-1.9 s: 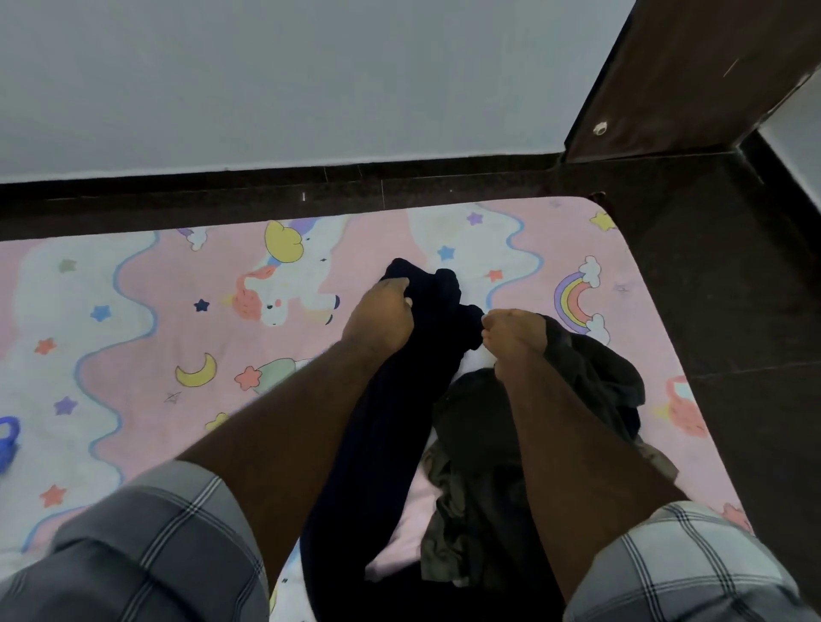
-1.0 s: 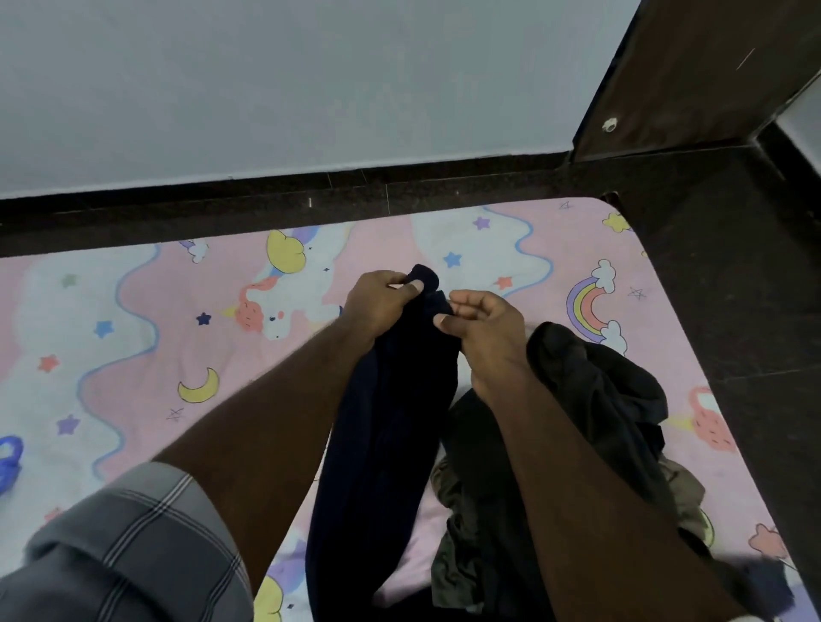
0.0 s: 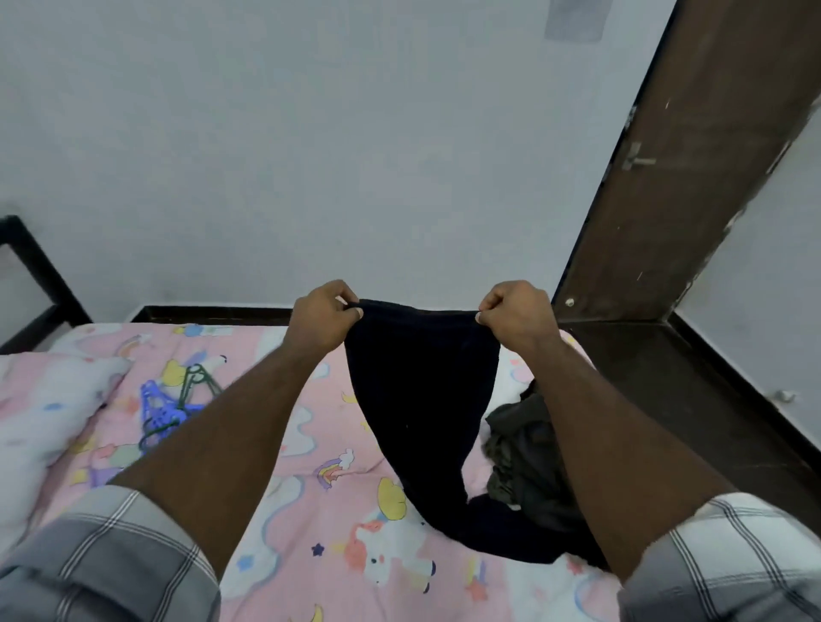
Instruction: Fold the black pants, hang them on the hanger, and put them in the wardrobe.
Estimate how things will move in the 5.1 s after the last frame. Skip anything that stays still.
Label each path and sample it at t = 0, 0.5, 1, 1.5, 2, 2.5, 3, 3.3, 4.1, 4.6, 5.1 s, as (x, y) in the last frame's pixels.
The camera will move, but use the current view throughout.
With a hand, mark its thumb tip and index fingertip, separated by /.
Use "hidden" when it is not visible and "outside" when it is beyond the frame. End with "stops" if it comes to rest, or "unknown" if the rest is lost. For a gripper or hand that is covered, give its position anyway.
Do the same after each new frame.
black pants: (426, 410) (396, 429) (261, 274) (234, 242) (279, 211) (320, 229) (302, 233) (287, 225) (287, 220) (296, 223) (313, 221)
left hand: (359, 313)/(355, 311) (210, 273)/(242, 259) (71, 75)/(80, 69) (47, 30)/(59, 30) (138, 26)/(145, 31) (244, 107)/(237, 108) (286, 84)/(285, 87) (286, 78)/(279, 69) (289, 77)/(285, 48) (277, 80)/(275, 47) (269, 73)/(261, 46)
right hand: (485, 318)/(483, 317) (495, 290)/(482, 293) (417, 62)/(411, 63) outside (375, 62)/(390, 60) (376, 109)/(386, 112) (297, 80)/(308, 87) (299, 75)/(299, 82) (310, 77)/(302, 58) (348, 112)/(373, 108) (346, 111)/(359, 87)

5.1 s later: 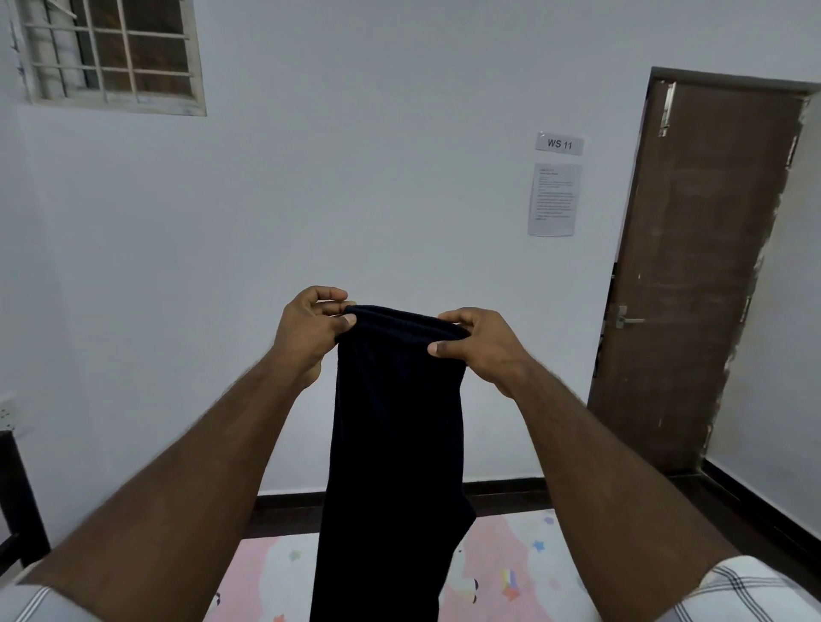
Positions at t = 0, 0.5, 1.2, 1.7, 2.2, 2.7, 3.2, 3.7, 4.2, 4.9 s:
black pants: (395, 468) (387, 473) (384, 423) (368, 439) (361, 474) (352, 603) outside (379, 438) outside outside
left hand: (351, 320)/(345, 299) (332, 345)/(353, 330) (317, 263)/(337, 249) (315, 260)/(334, 248) (309, 286)/(327, 274) (314, 481)/(326, 476) (348, 526)/(347, 538) (324, 329)/(335, 317) (235, 604)/(261, 582) unknown
right hand: (430, 353)/(436, 327) (429, 357)/(427, 346) (428, 248)/(418, 239) (420, 261)/(415, 248) (414, 281)/(409, 268) (405, 488)/(405, 467) (405, 544)/(403, 532) (413, 321)/(400, 317) (400, 605)/(388, 568) unknown

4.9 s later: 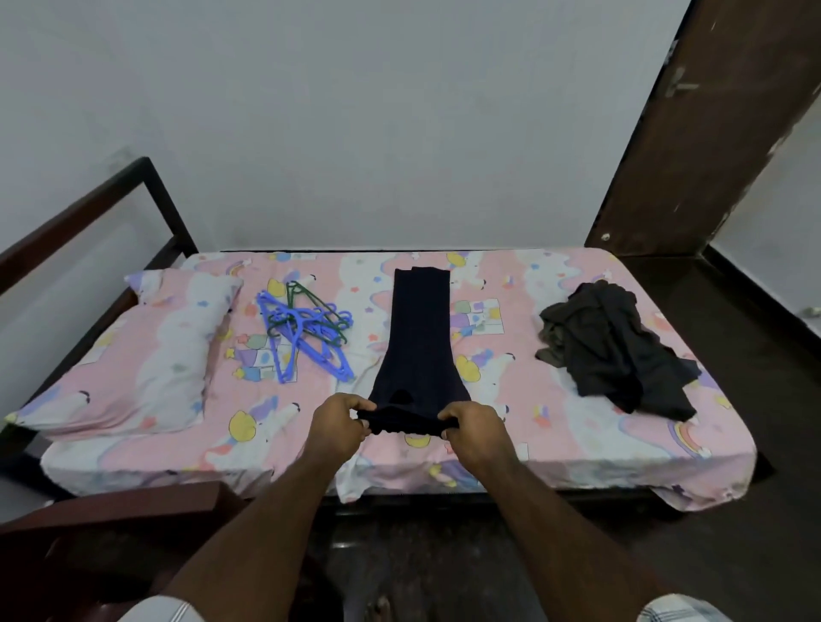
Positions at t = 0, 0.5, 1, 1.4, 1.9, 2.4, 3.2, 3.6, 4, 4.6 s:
black pants: (419, 353) (426, 362) (427, 339) (422, 308) (426, 313) (428, 326) (424, 312) (423, 327) stops
left hand: (356, 427)/(371, 414) (367, 416)/(383, 405) (391, 323)/(396, 313) (401, 273)/(401, 266) (410, 267)/(409, 264) (412, 276)/(412, 277) (403, 268)/(398, 265) (387, 290)/(383, 293) (383, 345)/(382, 347) (386, 376)/(386, 376)
right hand: (450, 430)/(441, 415) (463, 425)/(455, 406) (460, 326)/(458, 317) (447, 275)/(445, 272) (446, 269)/(445, 266) (446, 281)/(450, 278) (432, 268)/(434, 264) (433, 287)/(439, 285) (457, 332)/(461, 331) (453, 373)/(459, 369)

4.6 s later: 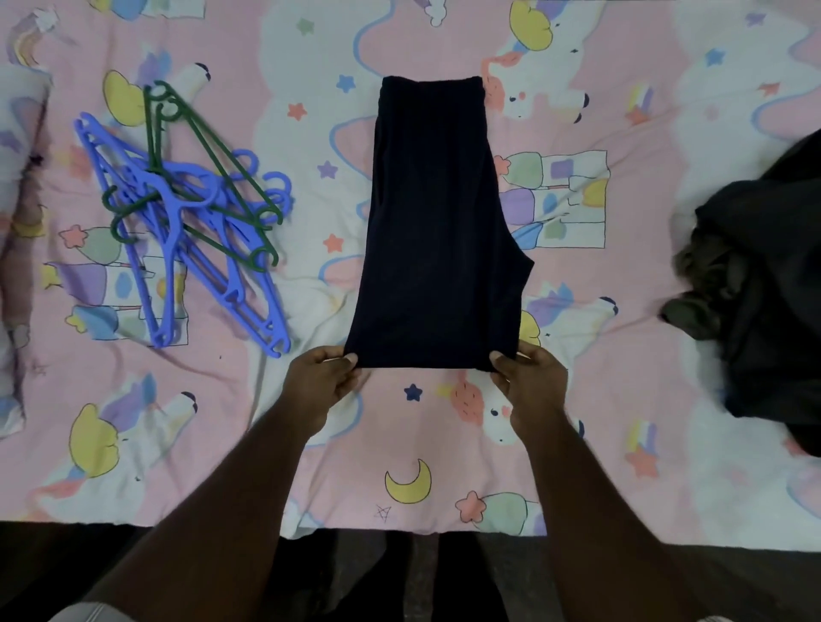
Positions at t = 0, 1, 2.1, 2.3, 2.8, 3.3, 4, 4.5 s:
black pants: (437, 237) (430, 267) (428, 262) (427, 258) (424, 237) (428, 229) (436, 206) (432, 211)
left hand: (353, 359)/(353, 356) (337, 378)/(338, 382) (341, 384)/(340, 360) (319, 370)/(331, 349) (289, 330)/(301, 310) (292, 313)/(307, 296) (352, 140)/(351, 131) (350, 156)/(339, 149)
right hand: (490, 358)/(502, 347) (508, 381)/(506, 380) (496, 386)/(498, 367) (497, 386)/(500, 367) (529, 356)/(525, 328) (558, 335)/(548, 308) (511, 150)/(507, 145) (498, 148)/(498, 139)

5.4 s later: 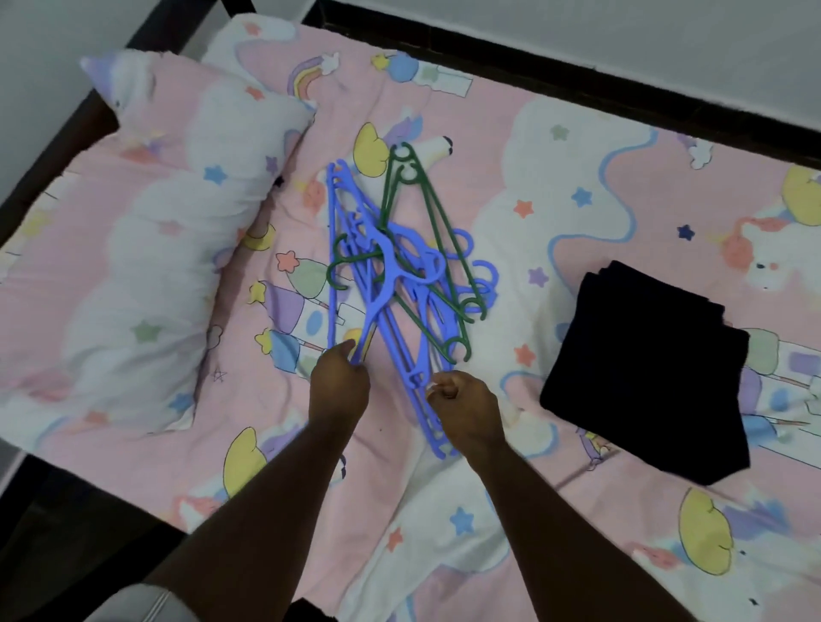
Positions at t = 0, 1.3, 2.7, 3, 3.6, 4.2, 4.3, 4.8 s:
blue plastic hanger: (372, 267) (611, 221) (646, 259) (645, 257) (651, 253) (648, 257) (637, 265) (648, 278)
left hand: (357, 365)/(350, 344) (586, 355)/(596, 345) (676, 312)/(673, 304) (677, 310)/(677, 312) (594, 294)/(583, 292) (628, 290)/(627, 284) (632, 290)/(635, 283) (598, 270)/(590, 255)
right hand: (433, 395)/(430, 383) (689, 386)/(688, 368) (790, 345)/(766, 335) (790, 345)/(768, 333) (786, 350)/(769, 335) (788, 354)/(768, 337) (784, 357)/(765, 340) (765, 338)/(762, 322)

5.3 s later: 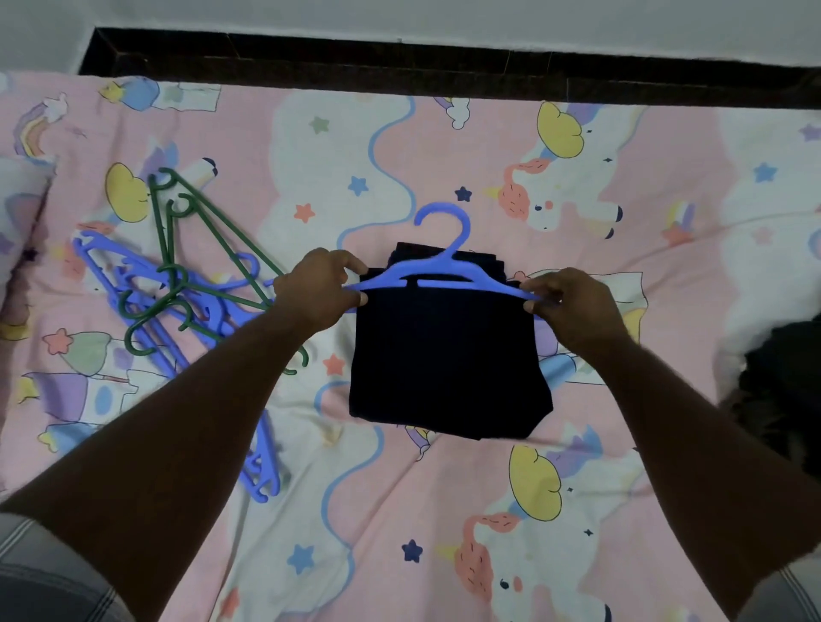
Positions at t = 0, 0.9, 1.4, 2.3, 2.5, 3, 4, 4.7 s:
black pants: (448, 349) (447, 335) (447, 308) (446, 324) (446, 324) (446, 324) (456, 329) (450, 337)
blue plastic hanger: (439, 272) (436, 367) (436, 367) (433, 348) (430, 378) (431, 393) (440, 432) (441, 445)
left hand: (367, 298)/(365, 276) (375, 273)/(365, 252) (373, 242)/(375, 231) (405, 403)/(408, 393) (399, 439)/(406, 430) (385, 401)/(395, 392) (419, 251)/(441, 292) (407, 419)/(413, 424)
right hand: (530, 308)/(526, 289) (508, 289)/(515, 275) (522, 251)/(523, 243) (455, 412)/(456, 408) (449, 450)/(451, 445) (439, 457)/(440, 449) (444, 494)/(444, 483) (455, 531)/(447, 505)

